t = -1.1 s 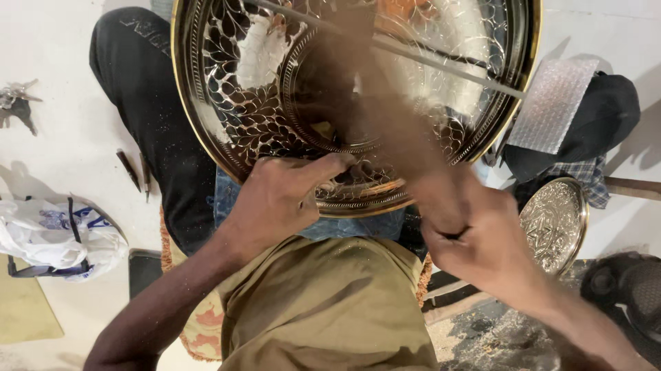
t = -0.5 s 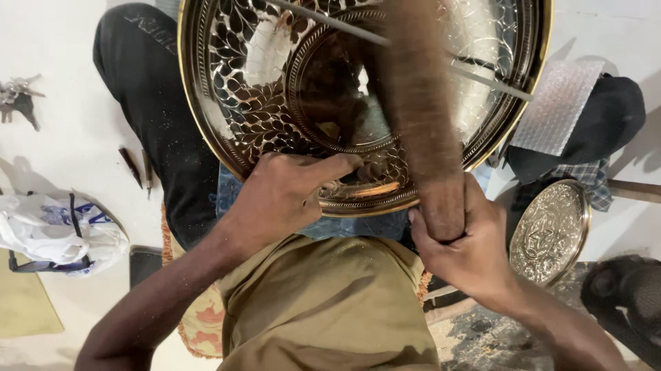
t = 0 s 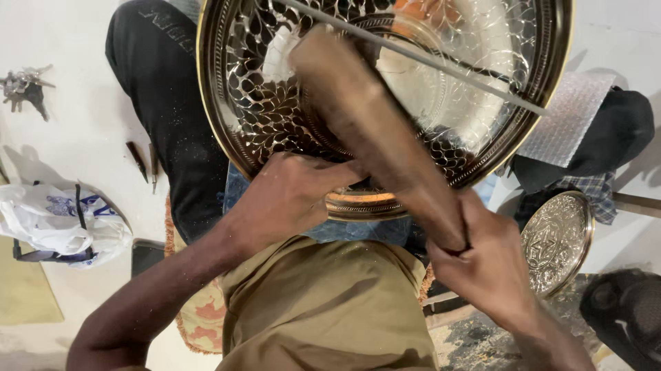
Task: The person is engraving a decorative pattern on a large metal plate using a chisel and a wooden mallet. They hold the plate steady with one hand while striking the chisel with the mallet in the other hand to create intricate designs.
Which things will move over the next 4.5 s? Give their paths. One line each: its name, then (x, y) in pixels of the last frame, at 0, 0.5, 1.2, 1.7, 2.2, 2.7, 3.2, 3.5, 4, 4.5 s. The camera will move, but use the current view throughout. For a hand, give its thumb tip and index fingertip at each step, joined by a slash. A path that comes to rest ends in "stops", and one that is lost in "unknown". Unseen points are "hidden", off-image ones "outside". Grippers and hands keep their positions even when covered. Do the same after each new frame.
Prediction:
wooden mallet: (384, 139) (477, 121) (396, 159) (466, 159) (465, 156) (399, 161) (472, 150) (397, 161) (410, 147) (512, 117)
left hand: (348, 200)/(367, 173) (336, 204)/(370, 174) (313, 195)/(366, 182) (316, 198)/(369, 177) (316, 197)/(368, 173) (333, 201)/(369, 168) (313, 197)/(363, 166) (320, 190)/(365, 164) (320, 193)/(361, 163) (322, 190)/(363, 158)
right hand: (428, 240)/(440, 211) (424, 234)/(441, 207) (423, 243)/(438, 218) (424, 249)/(443, 227) (421, 237)/(439, 223) (424, 242)/(439, 217) (428, 231)/(449, 210) (423, 233)/(441, 209) (407, 240)/(424, 222) (431, 225)/(444, 220)

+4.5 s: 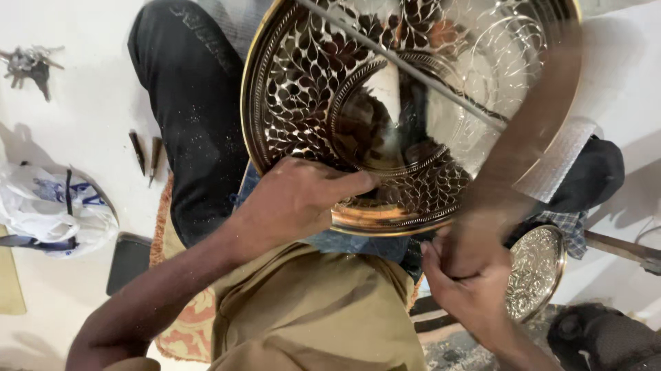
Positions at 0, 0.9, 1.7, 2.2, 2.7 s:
wooden mallet: (513, 155) (405, 178) (538, 198) (522, 215) (528, 291)
small engraving chisel: (375, 183) hidden (377, 180) (389, 199) (379, 205)
left hand: (332, 203)/(376, 177) (333, 198)/(378, 181) (338, 180)/(372, 171) (362, 194)/(409, 190) (348, 189)/(399, 195)
right hand: (430, 246)/(444, 243) (429, 253)/(440, 230) (426, 260)/(437, 257) (392, 274)/(415, 263) (404, 273)/(430, 274)

